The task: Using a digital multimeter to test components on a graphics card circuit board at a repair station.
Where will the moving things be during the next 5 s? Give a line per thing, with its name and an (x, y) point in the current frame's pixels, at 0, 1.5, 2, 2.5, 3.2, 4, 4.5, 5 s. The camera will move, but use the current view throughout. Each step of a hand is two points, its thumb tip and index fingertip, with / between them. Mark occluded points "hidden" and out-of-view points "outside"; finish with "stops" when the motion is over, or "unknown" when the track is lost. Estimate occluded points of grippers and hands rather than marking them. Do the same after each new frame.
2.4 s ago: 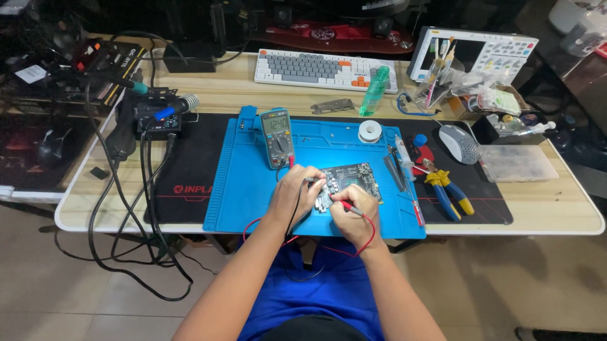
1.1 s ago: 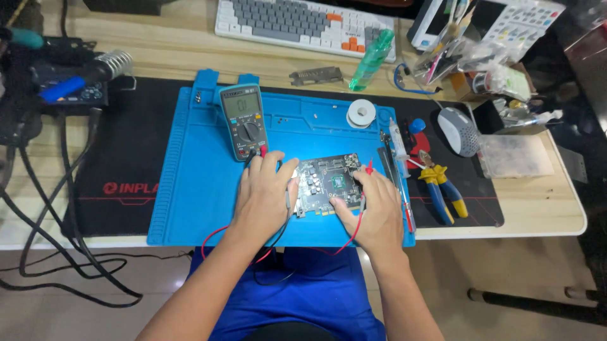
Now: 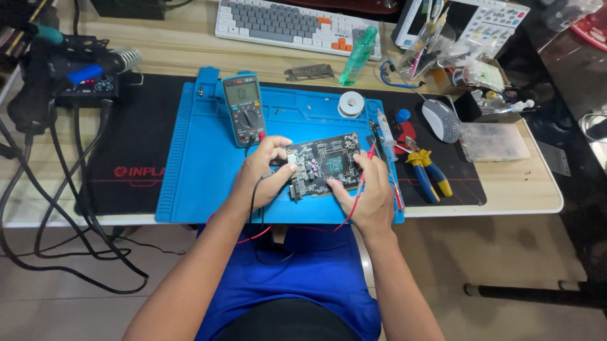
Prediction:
red test probe: (366, 169) (362, 171) (360, 173) (362, 174) (338, 258) stops
black test probe: (276, 170) (265, 170) (264, 170) (261, 166) (258, 164) stops
right hand: (331, 180)/(354, 156) (337, 177)/(350, 160) (339, 177)/(348, 163) (339, 177)/(349, 164) (341, 269)/(331, 251) unknown

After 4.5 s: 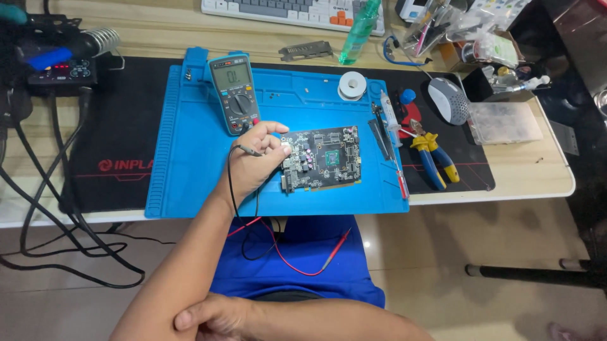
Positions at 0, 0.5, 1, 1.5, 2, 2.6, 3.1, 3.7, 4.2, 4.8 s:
graphics card circuit board: (322, 158) (323, 159) (323, 163) (320, 165) (320, 171) (317, 173) (317, 170) (311, 162) (307, 156) (305, 158)
black test probe: (251, 152) (254, 152) (255, 158) (263, 170) (274, 200) (276, 215) (287, 217) (291, 213) (280, 216) (187, 193)
left hand: (288, 146)/(289, 132) (290, 147)/(289, 133) (290, 152)/(289, 132) (278, 147)/(285, 136) (285, 186)/(295, 168) (299, 222)/(300, 173) (311, 218)/(295, 177) (315, 210)/(283, 184) (307, 210)/(279, 191) (174, 163)/(192, 137)
right hand: (183, 325)/(153, 314) (179, 331)/(154, 314) (183, 337)/(190, 334) (297, 282)/(297, 276) (300, 267)/(299, 265) (321, 259)/(320, 253) (381, 152)/(389, 147) (302, 83)/(300, 88) (327, 170)/(326, 180) (328, 256)/(326, 253)

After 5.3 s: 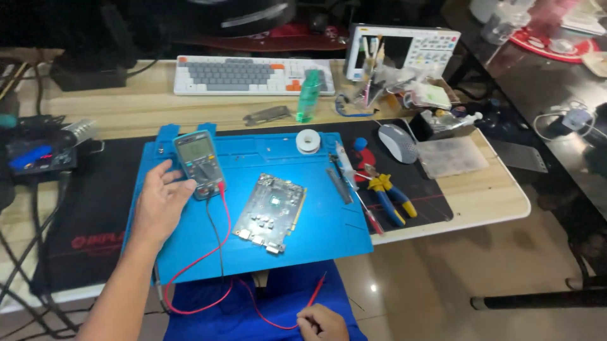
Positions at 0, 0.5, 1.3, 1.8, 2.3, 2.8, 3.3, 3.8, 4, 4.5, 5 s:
teal digital multimeter: (200, 164) (196, 166) (169, 169) stops
left hand: (190, 183)/(169, 162) (196, 167)/(188, 149) (169, 171)/(164, 158) (159, 176)/(125, 154) (133, 170)/(102, 151) (127, 167)/(121, 150) (255, 240)/(250, 224) (262, 247)/(255, 231) (263, 247)/(255, 234) (262, 249)/(253, 235) (261, 252)/(252, 240)
right hand: (301, 319)/(298, 320) (302, 312)/(300, 315) (292, 315)/(303, 286) (296, 304)/(305, 287) (293, 299)/(298, 289) (293, 296)/(297, 287) (295, 293)/(298, 284) (296, 293)/(299, 285) (297, 294)/(300, 286) (298, 293)/(300, 285) (305, 295)/(302, 295)

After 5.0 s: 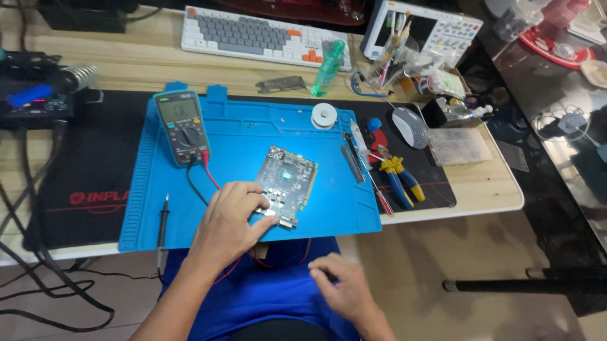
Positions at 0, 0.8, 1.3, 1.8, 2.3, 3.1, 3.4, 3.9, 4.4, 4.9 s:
flat dark metal strip: (352, 164) (361, 160) (358, 162) (343, 179) (350, 171) stops
black heatsink bar: (366, 134) (366, 134) (366, 134) (366, 134) (366, 134) (366, 134) (366, 134) (382, 120) (325, 192) (289, 259)
left hand: (276, 222)/(267, 210) (274, 220)/(265, 209) (275, 218)/(266, 208) (279, 220)/(264, 212) (276, 222)/(268, 211) (275, 224)/(268, 207) (277, 225)/(270, 207) (277, 221)/(270, 206) (276, 214)/(268, 203) (275, 268)/(272, 246)
right hand: (314, 268)/(311, 268) (368, 172)/(366, 175) (362, 177)/(359, 185) (354, 181)/(356, 181) (354, 180)/(352, 181) (375, 174)/(376, 184) (378, 143)/(380, 147) (392, 128)/(394, 141) (340, 199)/(338, 207) (307, 263)/(308, 268)

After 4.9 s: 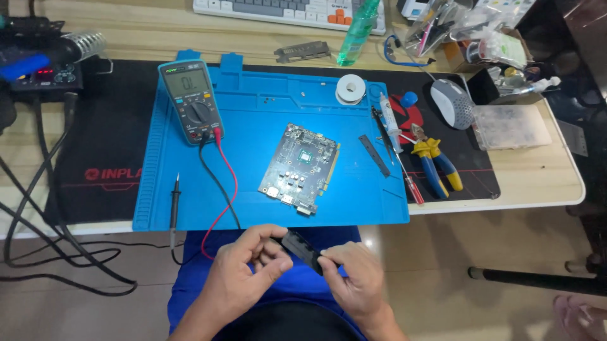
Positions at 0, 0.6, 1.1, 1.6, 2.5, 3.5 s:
black heatsink bar: (303, 251) (313, 279) (307, 277) (308, 267) (294, 177) (291, 172)
left hand: (287, 259)/(285, 234) (291, 277)/(291, 270) (284, 276)/(288, 276) (272, 271)/(294, 271) (267, 176)/(279, 167) (275, 168)/(282, 158)
right hand: (322, 257)/(323, 261) (319, 295)/(314, 267) (344, 275)/(314, 271) (317, 273)/(308, 260) (312, 184)/(311, 176) (314, 175)/(306, 169)

